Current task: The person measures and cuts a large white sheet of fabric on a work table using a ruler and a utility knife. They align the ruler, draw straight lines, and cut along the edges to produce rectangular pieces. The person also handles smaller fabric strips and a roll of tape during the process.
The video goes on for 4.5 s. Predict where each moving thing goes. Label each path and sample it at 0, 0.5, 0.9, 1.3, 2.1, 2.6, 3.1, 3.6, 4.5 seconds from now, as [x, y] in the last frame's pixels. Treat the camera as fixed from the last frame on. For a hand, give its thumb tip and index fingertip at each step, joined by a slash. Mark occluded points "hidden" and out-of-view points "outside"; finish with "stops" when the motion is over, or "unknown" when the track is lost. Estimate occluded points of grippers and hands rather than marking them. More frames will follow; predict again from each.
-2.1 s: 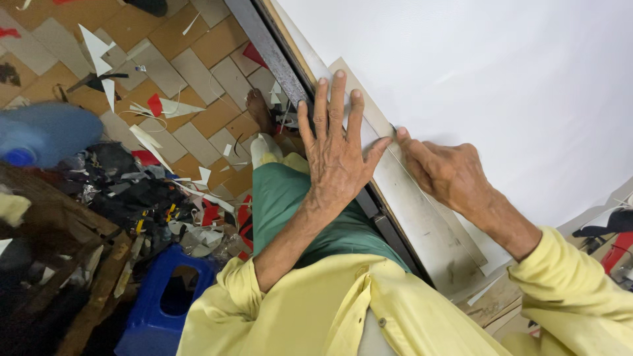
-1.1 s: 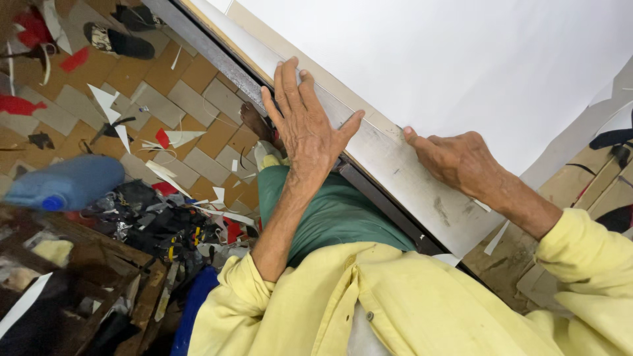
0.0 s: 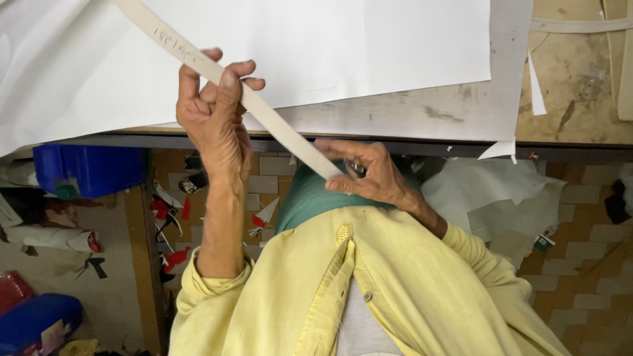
cardboard template strip with printed back: [235, 91] [286, 171] [344, 98] [338, 92] [342, 98] [345, 98] [348, 102] stops
teal utility knife: [356, 168] [442, 182] [534, 85] [513, 82] [515, 75] [518, 82] [523, 81] [521, 82] [512, 86]
left hand: [232, 79]/[222, 67] [244, 161]/[241, 157] [243, 114]/[232, 111] [243, 102]/[213, 94] [246, 106]/[220, 98] [236, 102]/[222, 102] [243, 111]/[223, 108] [243, 113]/[225, 108] [386, 128]/[373, 98]
right hand: [335, 184]/[328, 153] [419, 192]/[425, 191] [502, 82]/[506, 76] [484, 74]/[489, 77] [485, 78]/[496, 85] [491, 83]/[504, 86] [496, 83]/[508, 91] [496, 85]/[507, 92] [490, 81]/[504, 95]

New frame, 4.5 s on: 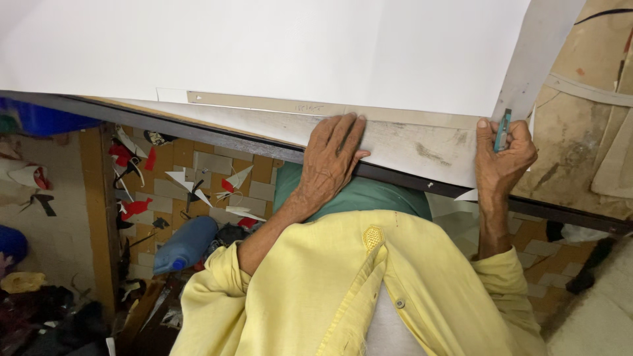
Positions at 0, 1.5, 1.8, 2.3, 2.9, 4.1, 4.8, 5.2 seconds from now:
cardboard template strip with printed back: [338, 111] [334, 115] [334, 115] [334, 115] [334, 115] outside hidden hidden
teal utility knife: [502, 132] [377, 115] [389, 115] [433, 123] [499, 131] [493, 124] [499, 183] [478, 185]
long white and cream fabric strip: hidden hidden hidden hidden hidden hidden [350, 114] [431, 103]
left hand: [368, 151]/[361, 119] [381, 158]/[373, 138] [381, 162]/[373, 139] [401, 167]/[391, 128] [420, 179]/[411, 133] outside [463, 157]/[468, 137] unknown
right hand: [483, 120]/[492, 138] [351, 114]/[346, 103] [361, 122]/[354, 107] [405, 122]/[396, 112] [464, 133]/[458, 122] [468, 123]/[504, 114] [515, 163]/[494, 137] [446, 185]/[434, 187]

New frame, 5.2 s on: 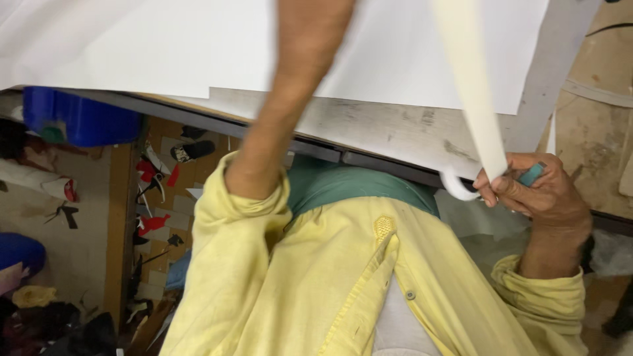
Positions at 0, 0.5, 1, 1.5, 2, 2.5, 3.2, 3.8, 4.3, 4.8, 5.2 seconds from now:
teal utility knife: [528, 177] [549, 128] [539, 118] [535, 107] [537, 106] [543, 102] [545, 99] [545, 102] [541, 101] [536, 116] [527, 119]
long white and cream fabric strip: [475, 99] [355, 99] [349, 89] [343, 92] [342, 92] [342, 93] [339, 96] [341, 96] [354, 92] [365, 92] [373, 93]
right hand: [494, 178]/[479, 182] [512, 119]/[517, 118] [508, 108]/[513, 107] [501, 106]/[511, 107] [502, 110]/[510, 109] [504, 113]/[514, 110] [506, 112]/[516, 108] [506, 112]/[516, 109] [504, 110]/[516, 108] [509, 122]/[522, 100] [506, 122]/[518, 102]

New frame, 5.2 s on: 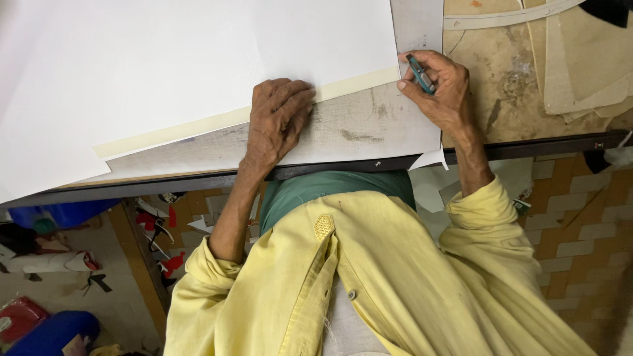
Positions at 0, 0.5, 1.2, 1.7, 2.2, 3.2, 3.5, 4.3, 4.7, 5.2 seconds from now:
teal utility knife: [419, 74] [423, 79] [424, 83] [396, 78] [407, 70] [401, 73] [400, 72] [324, 77] [332, 81] [381, 70]
long white and cream fabric strip: [245, 115] [252, 112] [259, 112] [250, 114] [243, 112] [232, 115] stops
left hand: [310, 107]/[313, 94] [344, 99]/[351, 87] [376, 115]/[382, 94] [223, 122]/[226, 113] [224, 127]/[224, 120] [288, 133]/[290, 110] [334, 130]/[314, 97] [350, 131]/[326, 103] [351, 135]/[331, 112] [362, 127]/[332, 94]
right hand: [401, 85]/[404, 60] [402, 91]/[406, 71] [404, 96]/[409, 79] [381, 86]/[385, 71] [389, 84]/[390, 70] [380, 83]/[383, 67] [385, 81]/[387, 57] [301, 86]/[288, 84] [309, 99]/[293, 87] [356, 78]/[337, 73]

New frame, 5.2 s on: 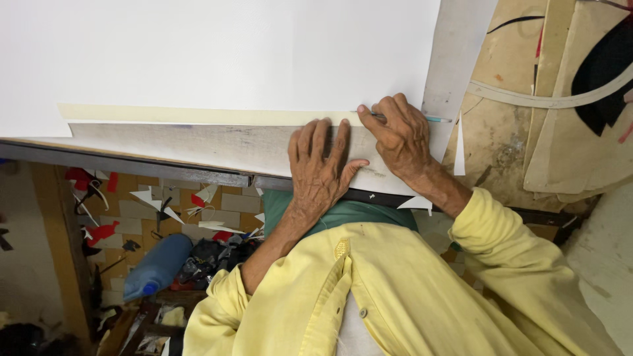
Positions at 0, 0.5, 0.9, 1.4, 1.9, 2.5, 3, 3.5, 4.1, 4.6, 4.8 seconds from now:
teal utility knife: [402, 117] [491, 121] [390, 110] [373, 109] [386, 113] [379, 111] [368, 85] [236, 108] [244, 114] [294, 115] [309, 115]
long white and cream fabric strip: [237, 117] [237, 117] [237, 117] [226, 113] [223, 115] [227, 113] [241, 113] stops
left hand: [369, 164]/[348, 124] [391, 171]/[377, 124] [373, 157]/[362, 118] [174, 120]/[154, 92] [178, 122]/[169, 96] [191, 124]/[197, 111] [241, 149]/[215, 119] [249, 158]/[225, 124] [258, 167]/[236, 132] [270, 165]/[247, 124] [281, 169]/[262, 124]
right hand: [375, 116]/[359, 106] [463, 112]/[450, 111] [391, 113]/[394, 102] [347, 121]/[363, 107] [359, 122]/[373, 114] [353, 122]/[368, 110] [363, 93]/[356, 74] [222, 107]/[198, 101] [221, 117]/[208, 106] [269, 115]/[257, 107] [287, 116]/[273, 108]

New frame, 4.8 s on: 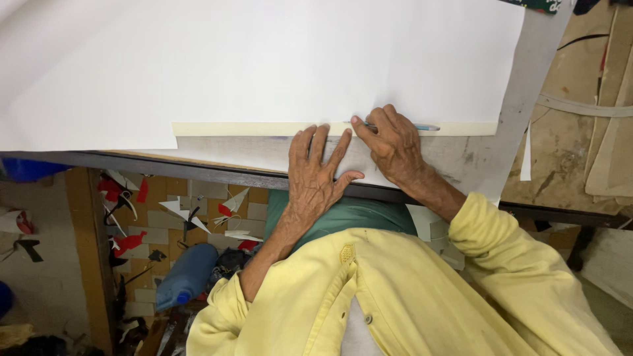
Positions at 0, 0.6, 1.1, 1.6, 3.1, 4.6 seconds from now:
teal utility knife: [392, 126] [463, 112] [427, 118] [403, 122] [232, 96] [258, 107]
left hand: [365, 176]/[348, 135] [361, 166]/[342, 122] [162, 115]/[162, 104] [196, 135]/[193, 126] [237, 126]/[202, 120] [253, 125]/[199, 121]
right hand: [369, 127]/[357, 119] [468, 116]/[459, 107] [419, 121]/[417, 110] [380, 125]/[398, 119] [244, 104]/[224, 87] [266, 119]/[242, 106]

